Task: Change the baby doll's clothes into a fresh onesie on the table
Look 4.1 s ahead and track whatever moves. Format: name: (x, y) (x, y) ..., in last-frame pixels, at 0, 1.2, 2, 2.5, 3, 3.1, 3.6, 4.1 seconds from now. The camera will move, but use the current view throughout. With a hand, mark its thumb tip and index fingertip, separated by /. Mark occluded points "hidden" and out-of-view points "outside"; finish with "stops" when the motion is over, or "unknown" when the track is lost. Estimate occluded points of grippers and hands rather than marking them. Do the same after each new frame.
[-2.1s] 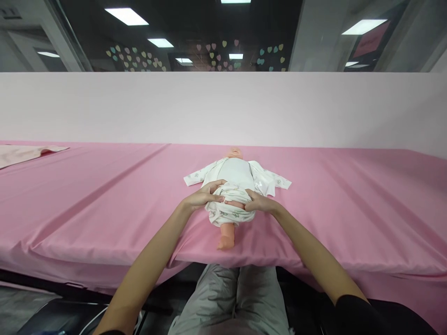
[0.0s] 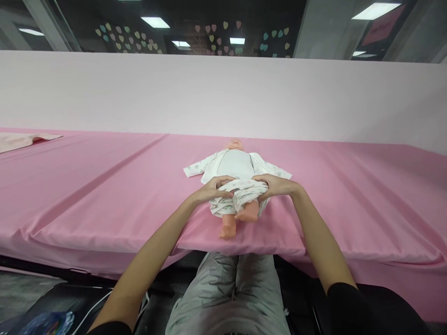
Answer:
left hand: (234, 196)/(238, 183) (228, 188)/(225, 172) (221, 180)/(225, 180) (228, 182)/(230, 180) (230, 184)/(235, 179) (230, 183)/(234, 179) (232, 181)/(233, 183) (219, 177)/(216, 184)
right hand: (259, 202)/(251, 191) (252, 186)/(264, 179) (253, 182)/(258, 182) (246, 188)/(249, 187) (248, 184)/(249, 184) (247, 181)/(251, 184) (243, 185)/(242, 185) (257, 179)/(262, 181)

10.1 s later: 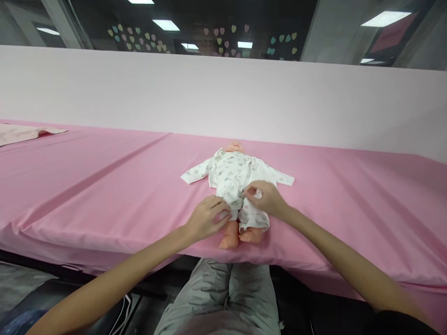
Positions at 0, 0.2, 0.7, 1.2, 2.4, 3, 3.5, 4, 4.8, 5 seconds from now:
left hand: (229, 214)/(229, 213) (226, 207)/(226, 204) (222, 204)/(221, 202) (222, 220)/(226, 222) (204, 149)/(207, 149) (231, 147)/(231, 151) (237, 150)/(231, 150) (237, 148)/(239, 151) (236, 154)/(240, 152) (234, 155)/(238, 154)
right hand: (246, 193)/(246, 196) (238, 208)/(241, 212) (239, 206)/(240, 209) (241, 224)/(240, 228) (270, 162)/(270, 164) (244, 149)/(247, 154) (239, 153)/(238, 152) (242, 147)/(240, 149) (242, 152)/(241, 153) (244, 153)/(241, 153)

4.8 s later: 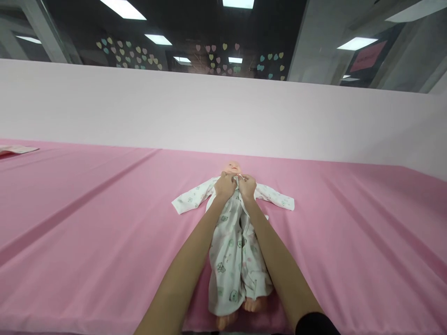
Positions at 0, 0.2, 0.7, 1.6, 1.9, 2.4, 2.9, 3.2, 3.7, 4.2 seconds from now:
left hand: (233, 179)/(237, 175) (232, 180)/(236, 178) (234, 179)/(234, 175) (232, 177)/(230, 169) (235, 177)/(230, 166) (234, 178)/(235, 174) (232, 182)/(235, 185) (235, 184)/(238, 182) (231, 185)/(237, 180) (235, 181)/(236, 176)
right hand: (240, 176)/(239, 176) (242, 177)/(239, 177) (240, 176)/(236, 178) (237, 178)/(236, 177) (237, 181)/(235, 180) (237, 179)/(236, 180) (238, 188)/(236, 188) (243, 184)/(241, 186) (240, 183)/(239, 185) unknown

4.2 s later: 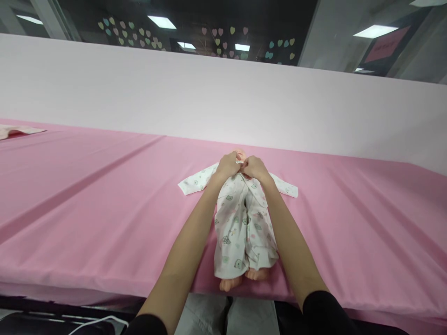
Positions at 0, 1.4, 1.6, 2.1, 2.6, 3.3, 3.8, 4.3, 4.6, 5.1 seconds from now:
left hand: (240, 165)/(241, 160) (238, 169)/(237, 161) (238, 169)/(238, 162) (237, 173)/(238, 167) (236, 180)/(232, 182) (243, 182)/(243, 179) (240, 183)/(243, 175) (243, 183)/(242, 174) (240, 183)/(244, 172) (241, 188)/(241, 178)

